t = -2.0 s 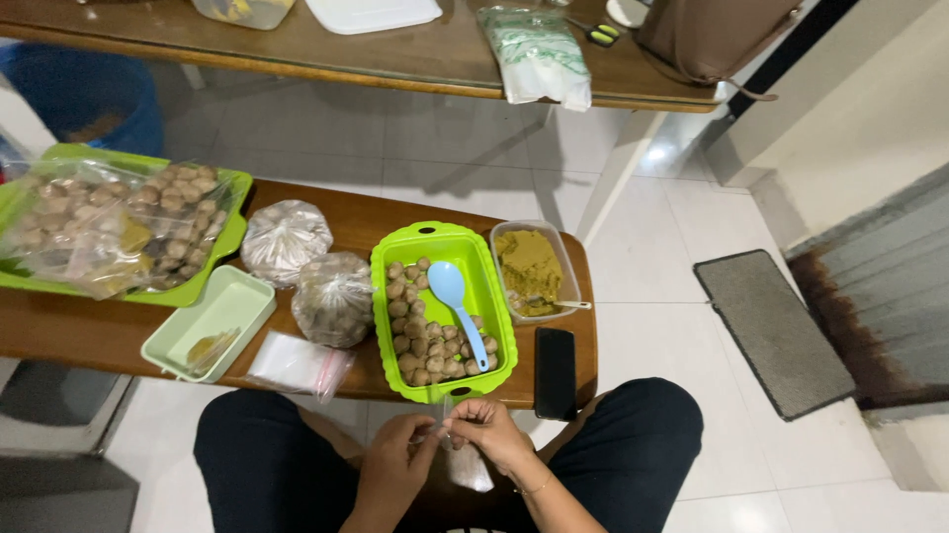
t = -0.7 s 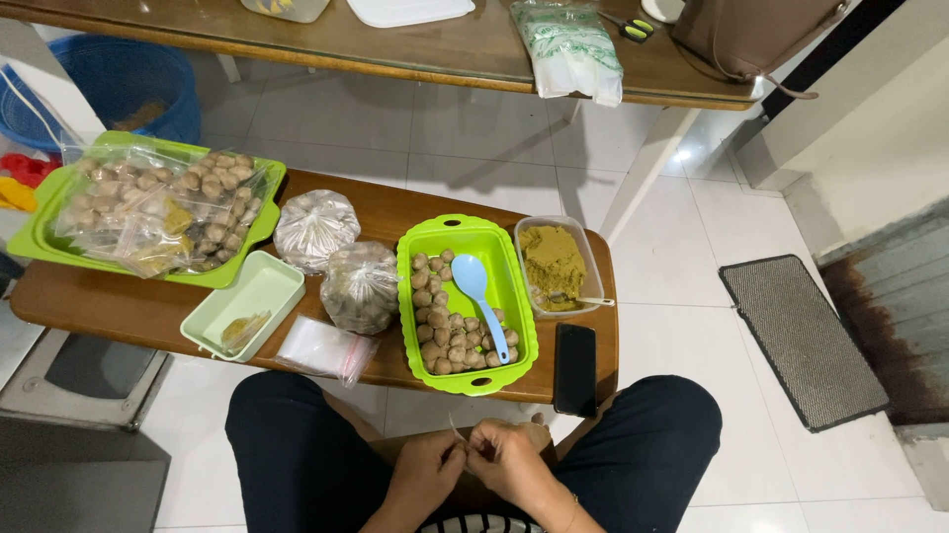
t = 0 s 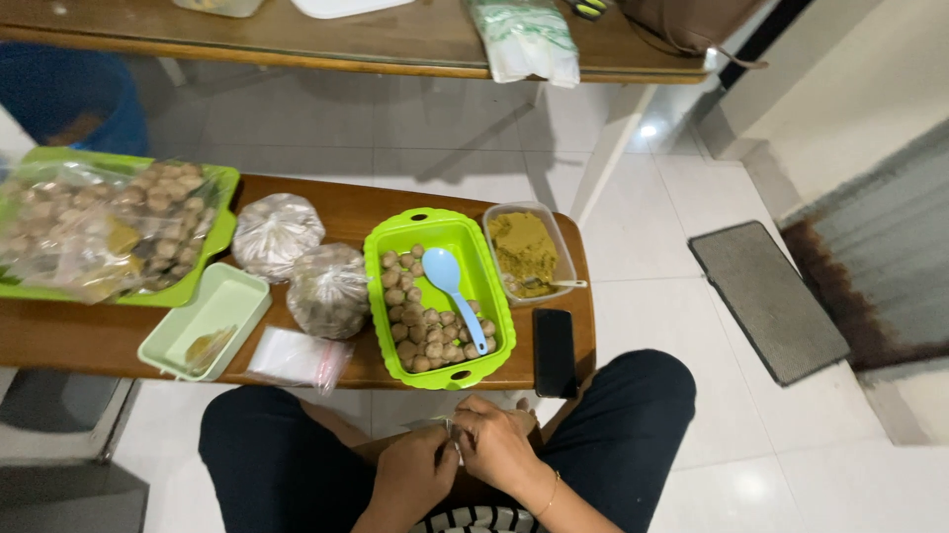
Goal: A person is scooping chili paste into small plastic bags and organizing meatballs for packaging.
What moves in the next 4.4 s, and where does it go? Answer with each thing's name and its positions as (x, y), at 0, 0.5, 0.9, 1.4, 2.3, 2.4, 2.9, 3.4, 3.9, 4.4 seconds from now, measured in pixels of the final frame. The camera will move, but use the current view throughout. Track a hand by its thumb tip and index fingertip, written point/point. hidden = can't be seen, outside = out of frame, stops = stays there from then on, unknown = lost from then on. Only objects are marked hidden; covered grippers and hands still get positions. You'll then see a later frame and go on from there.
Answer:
small clear zip bag (filled with chili paste): (442, 429) (469, 422) (469, 409) (447, 396) stops
left hand: (451, 449)/(443, 457) (455, 433)/(462, 404) (459, 417)/(467, 393) (469, 392)/(455, 378) stops
right hand: (465, 429)/(459, 433) (465, 425)/(469, 432) (471, 413)/(471, 411) (570, 288)/(573, 271) (573, 288)/(554, 270) (574, 284)/(555, 260) (566, 283)/(552, 262) (562, 295)/(546, 274) (572, 289)/(557, 264) (564, 295)/(548, 275)

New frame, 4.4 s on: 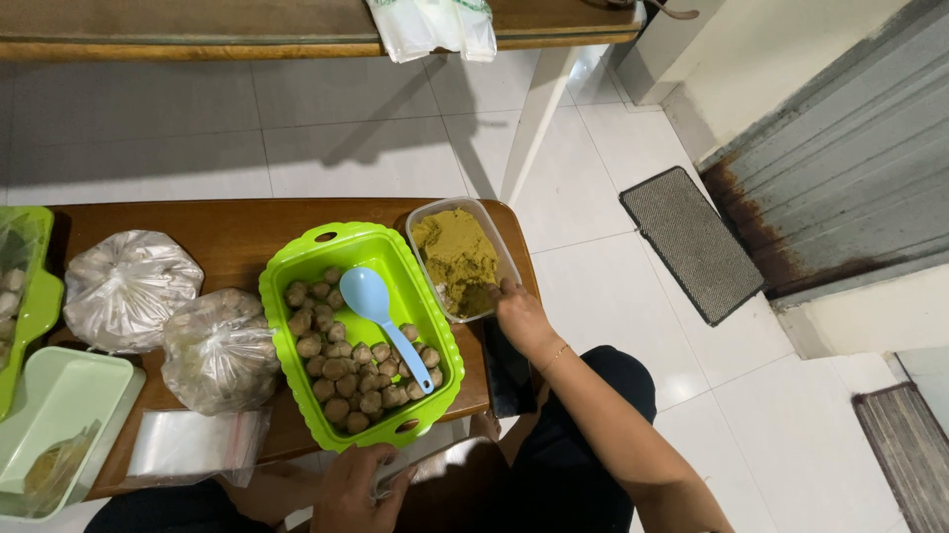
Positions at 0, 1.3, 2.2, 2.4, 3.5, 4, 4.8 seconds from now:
small clear zip bag (filled with chili paste): (385, 480) (392, 475) (392, 460) (393, 429) (455, 287) (475, 299) (454, 279)
small metal spoon with cream handle: (491, 289) (487, 282) (486, 296) (487, 295) (511, 273) (508, 283) (518, 274)
left hand: (411, 470)/(394, 452) (418, 469)/(401, 452) (417, 455)/(402, 436) (415, 428)/(402, 412) (448, 288)/(440, 261) (470, 306)/(473, 279) (445, 279)/(438, 253)
right hand: (508, 305)/(488, 284) (513, 298)/(492, 285) (482, 303)/(480, 302) (485, 301)/(479, 298) (525, 277)/(515, 273) (506, 292)/(496, 290) (527, 289)/(517, 285)

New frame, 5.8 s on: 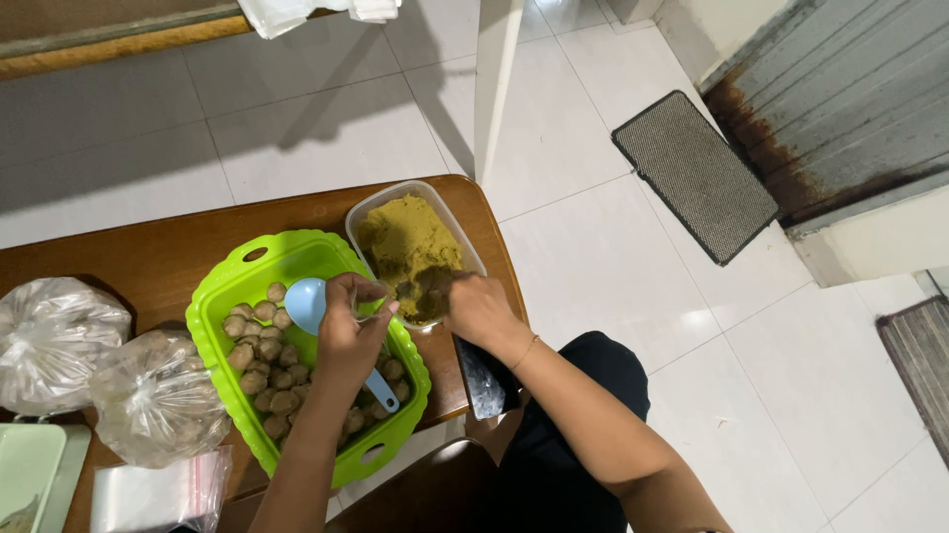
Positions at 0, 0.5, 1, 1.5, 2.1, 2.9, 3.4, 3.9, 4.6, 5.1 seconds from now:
small clear zip bag (filled with chili paste): (374, 306) (370, 312) (364, 314) (365, 314) (402, 294) (427, 313) (420, 302) (415, 303) (389, 334) (401, 374)
small metal spoon with cream handle: (440, 289) (442, 286) (443, 299) (446, 287) (444, 273) (439, 304) (447, 295) (446, 296) (453, 279) (463, 288)
left hand: (388, 302)/(367, 290) (383, 310)/(363, 295) (377, 311)/(357, 295) (380, 315)/(357, 293) (386, 307)/(376, 280) (419, 313)/(414, 292) (399, 309)/(405, 287) (406, 319)/(404, 288) (394, 322)/(394, 282) (397, 357)/(414, 357)
right hand: (452, 318)/(457, 310) (453, 302)/(453, 301) (458, 311)/(446, 305) (455, 280)/(454, 281) (464, 273)/(455, 271) (445, 312)/(438, 307) (467, 308)/(454, 301) (468, 306)/(452, 300) (472, 281)/(462, 272) (471, 289)/(490, 253)

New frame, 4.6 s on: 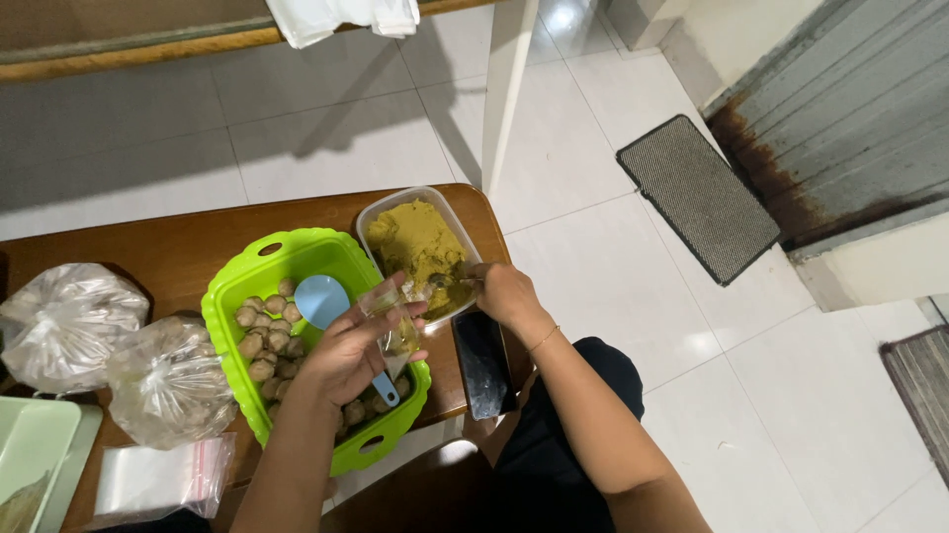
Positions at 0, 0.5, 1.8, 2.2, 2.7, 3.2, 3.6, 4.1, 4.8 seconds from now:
small clear zip bag (filled with chili paste): (394, 324) (405, 358) (411, 441) (407, 434) (409, 432) (409, 430) (411, 432) stops
left hand: (400, 311)/(401, 277) (401, 340)/(417, 344) (402, 421)/(411, 419) (394, 415)/(403, 412) (397, 415)/(404, 413) (391, 410)/(395, 411) (395, 412)/(401, 415) stops
right hand: (475, 282)/(466, 274) (473, 287)/(493, 254) (433, 413)/(434, 418) (430, 403)/(429, 409) (432, 402)/(434, 408) (433, 401)/(433, 410) (427, 405)/(427, 407) (423, 410)/(423, 405) (421, 413)/(421, 411)

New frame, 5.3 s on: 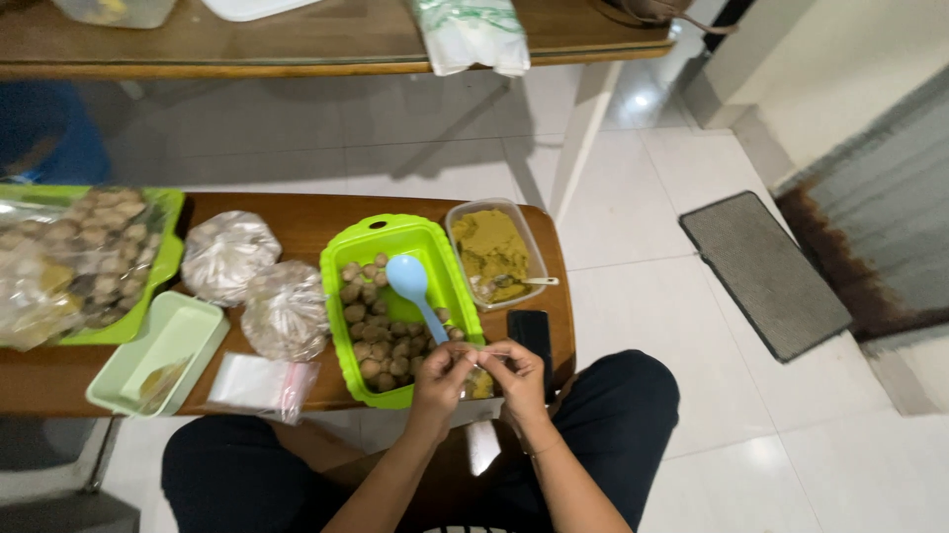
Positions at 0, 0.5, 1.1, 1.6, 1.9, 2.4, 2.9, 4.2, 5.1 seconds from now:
small clear zip bag (filled with chili paste): (474, 373) (474, 372) (473, 371) (473, 373) (469, 373) (451, 375) (443, 396) (169, 374) (146, 378)
left hand: (472, 353)/(476, 355) (469, 352)/(470, 353) (467, 353)/(466, 356) (474, 358)/(473, 355) (462, 359)/(461, 358) (434, 369)/(431, 379) (439, 400)/(439, 391) (127, 373)/(135, 368) (286, 415)/(282, 367)
right hand: (479, 354)/(480, 354) (474, 353)/(477, 349) (473, 354)/(476, 352) (469, 358)/(470, 355) (466, 363)/(463, 360) (459, 373)/(462, 373) (448, 393)/(454, 394) (480, 354)/(467, 354) (301, 413)/(304, 416)

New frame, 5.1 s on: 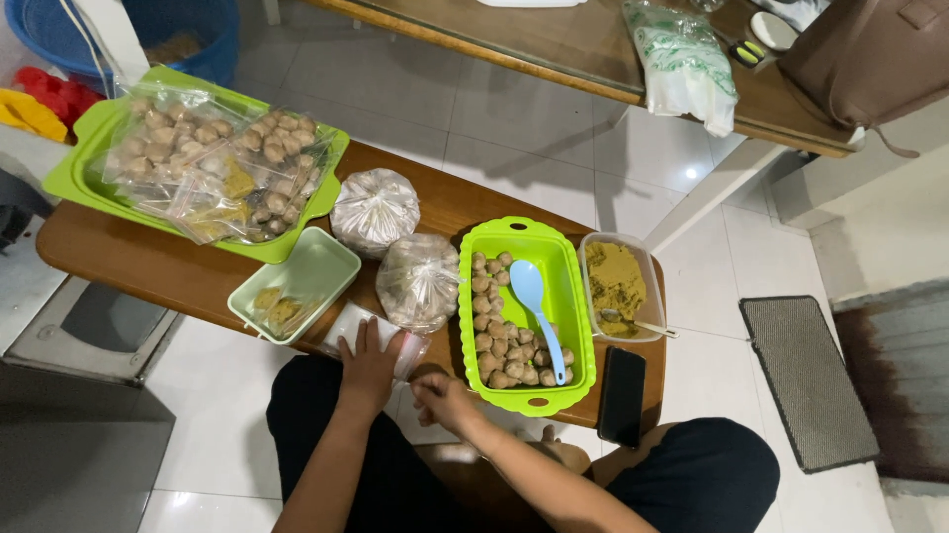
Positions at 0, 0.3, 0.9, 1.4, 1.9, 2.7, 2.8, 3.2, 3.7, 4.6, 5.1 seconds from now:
small clear zip bag (empty): hidden hidden hidden hidden hidden hidden (411, 358) (447, 365) (556, 377) (577, 390) (576, 390)
pack of small clear zip bags: (374, 341) (374, 341) (376, 343) (376, 341) (375, 340) (376, 341) (376, 341) (384, 345) (396, 349) (437, 349) (437, 349)
left hand: (389, 382)/(400, 335) (384, 379)/(399, 336) (386, 378)/(405, 342) (386, 378)/(405, 342) (383, 379)/(406, 340) (385, 378)/(405, 341) (385, 378)/(404, 340) (400, 373)/(406, 339) (443, 374)/(441, 353) (570, 423)/(555, 410) (572, 428)/(549, 415)
right hand: (414, 387)/(414, 390) (406, 372)/(410, 372) (417, 375)/(400, 365) (411, 370)/(411, 374) (411, 368)/(410, 373) (420, 363)/(418, 374) (422, 366)/(421, 376) (467, 368)/(469, 363) (558, 380)/(558, 380) (570, 395)/(580, 403) (570, 402)/(579, 411)

